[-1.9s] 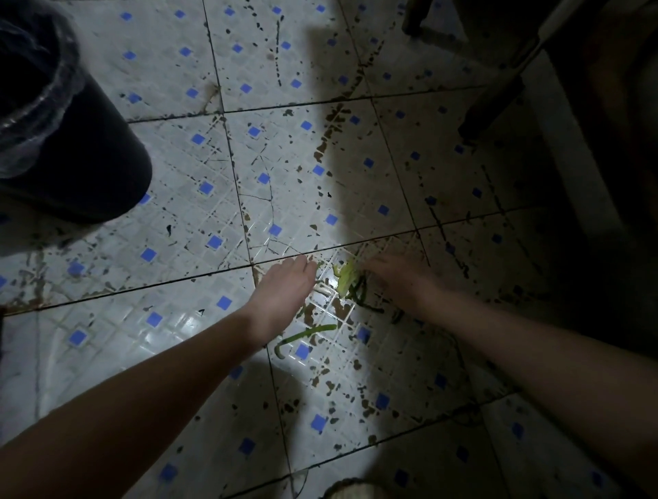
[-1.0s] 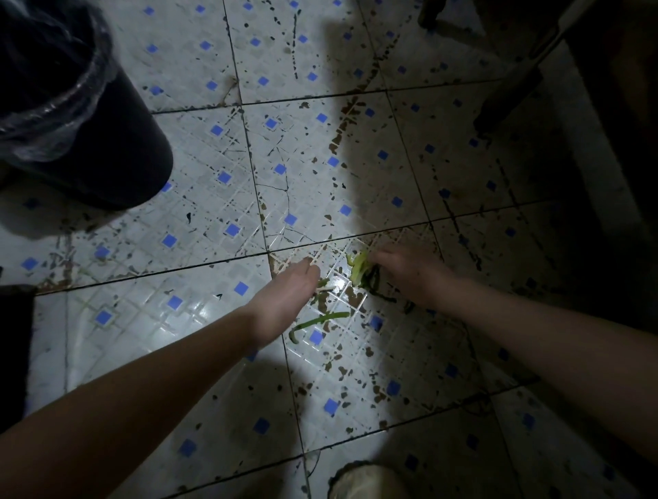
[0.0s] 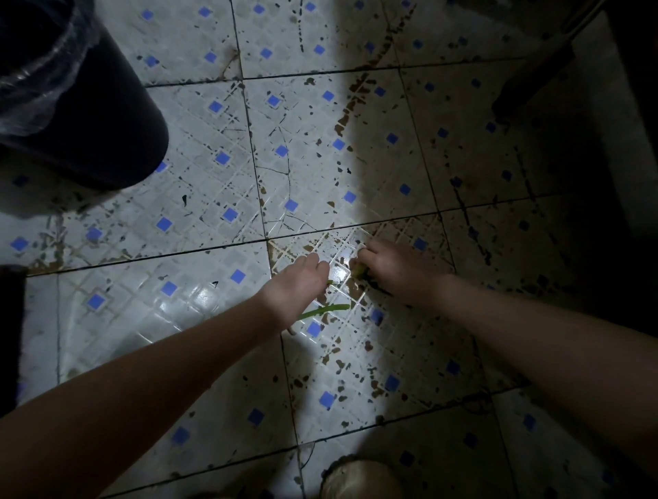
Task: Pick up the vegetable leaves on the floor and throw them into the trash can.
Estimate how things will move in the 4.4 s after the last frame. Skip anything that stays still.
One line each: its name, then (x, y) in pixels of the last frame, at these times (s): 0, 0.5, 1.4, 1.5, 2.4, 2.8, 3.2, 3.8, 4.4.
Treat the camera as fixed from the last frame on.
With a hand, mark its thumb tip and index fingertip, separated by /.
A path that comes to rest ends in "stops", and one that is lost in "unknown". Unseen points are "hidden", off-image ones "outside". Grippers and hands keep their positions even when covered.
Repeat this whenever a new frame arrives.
pale green leaf bunch with dark stems: (358, 269) (360, 268) (294, 174) (273, 156) (62, 71) outside outside hidden hidden
small pale green stem: (330, 282) (287, 292) (15, 252) outside hidden outside hidden hidden hidden
left hand: (301, 282)/(323, 266) (268, 275)/(301, 266) (132, 223)/(151, 205) (100, 205)/(119, 182) outside outside outside outside (102, 102)/(122, 52)
right hand: (377, 275)/(364, 269) (376, 269)/(362, 267) (326, 159)/(300, 160) (294, 136)/(277, 137) (77, 26)/(17, 21) outside outside (94, 26)/(47, 9) (262, 93)/(230, 71)

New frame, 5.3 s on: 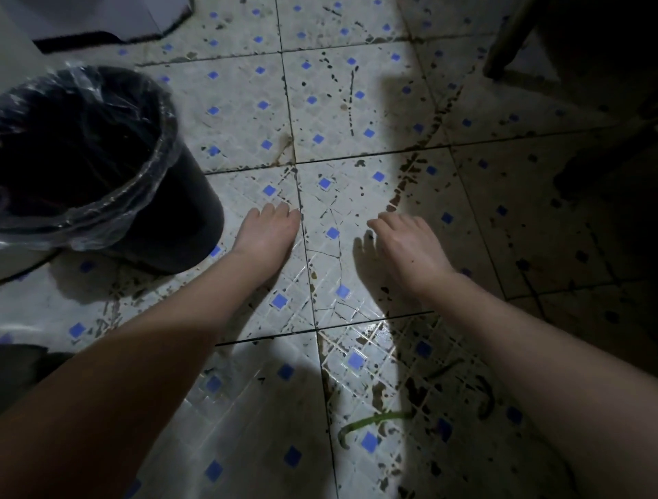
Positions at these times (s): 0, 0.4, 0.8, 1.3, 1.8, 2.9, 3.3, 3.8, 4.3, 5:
long hooked green stem: (373, 420) (373, 420) (373, 420) (373, 420) (373, 420) (373, 420) (373, 420) (398, 406) (399, 422) (370, 375)
curved dark green stem: (488, 397) (488, 397) (488, 397) (488, 397) (488, 397) (488, 397) (488, 397) (488, 397) (475, 387) (438, 375)
left hand: (271, 232)/(290, 214) (272, 239)/(290, 219) (258, 248)/(273, 230) (209, 282)/(213, 273) (223, 279)/(229, 273) (305, 380)/(332, 360) (345, 419)/(374, 400) (354, 414)/(384, 404) (365, 416)/(382, 407) (336, 393)/(359, 374)
right hand: (391, 244)/(371, 217) (400, 250)/(378, 234) (380, 258)/(363, 240) (353, 273)/(336, 250) (345, 278)/(331, 264) (443, 356)/(434, 359) (499, 382)/(484, 378) (502, 395)/(492, 387) (477, 385)/(476, 383) (465, 378)/(443, 356)

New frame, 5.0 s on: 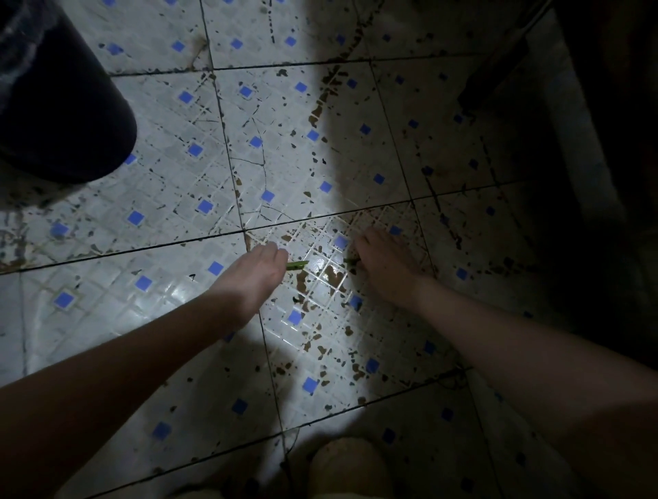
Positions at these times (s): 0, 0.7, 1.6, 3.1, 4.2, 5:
long hooked green stem: (294, 265) (249, 242) (21, 78) hidden hidden hidden
curved dark green stem: (353, 261) (327, 246) (170, 110) hidden hidden hidden
thin dark green stem: (350, 260) (324, 243) (167, 108) hidden hidden hidden
left hand: (263, 280)/(283, 262) (204, 261)/(225, 247) outside outside outside outside
right hand: (373, 260)/(357, 245) (355, 246)/(335, 241) (197, 104)/(173, 95) outside (133, 52)/(76, 17) outside

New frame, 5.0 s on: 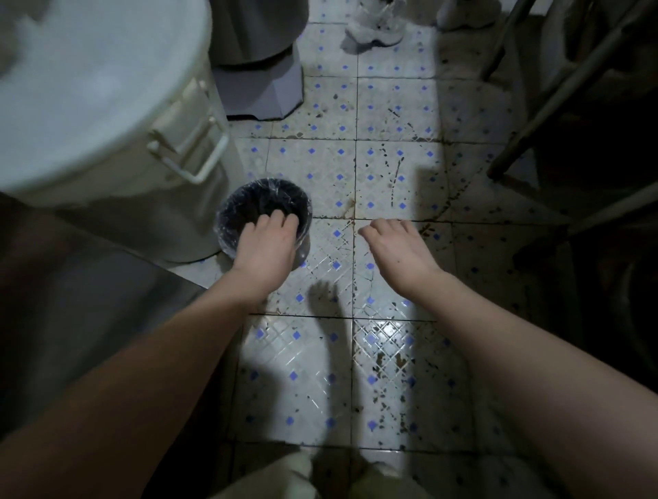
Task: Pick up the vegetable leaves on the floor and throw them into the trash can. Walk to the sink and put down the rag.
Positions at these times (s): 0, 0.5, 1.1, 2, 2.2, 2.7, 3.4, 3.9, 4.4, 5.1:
left hand: (287, 239)/(288, 222) outside unknown
right hand: (391, 251)/(364, 227) (497, 56)/outside unknown

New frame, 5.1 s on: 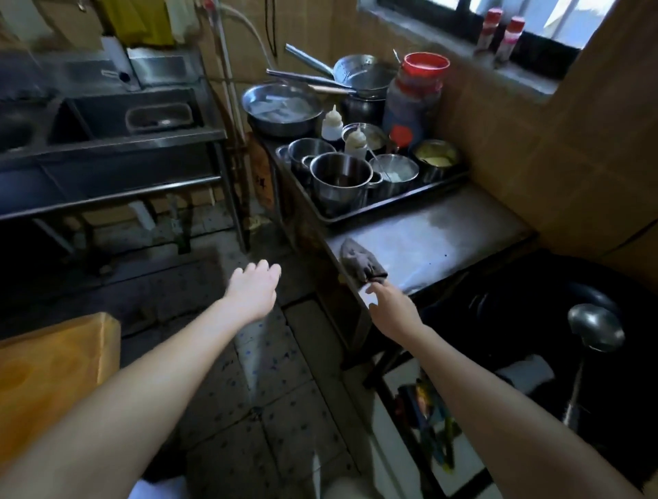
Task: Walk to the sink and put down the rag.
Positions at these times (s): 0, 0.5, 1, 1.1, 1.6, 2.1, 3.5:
gray rag: (361, 261) (361, 261) (350, 257) (346, 257) (279, 231) (224, 174) (178, 133)
left hand: (271, 283)/(273, 272) (290, 258)/(286, 253) (283, 250)/(278, 246) (277, 247)/(272, 243) (213, 212)/(209, 210) (152, 167)/(150, 167) (120, 115)/(119, 115)
right hand: (373, 302)/(369, 291) (355, 267)/(359, 252) (355, 264)/(355, 255) (352, 265)/(350, 255) (284, 234)/(279, 221) (224, 176)/(220, 162) (174, 122)/(177, 116)

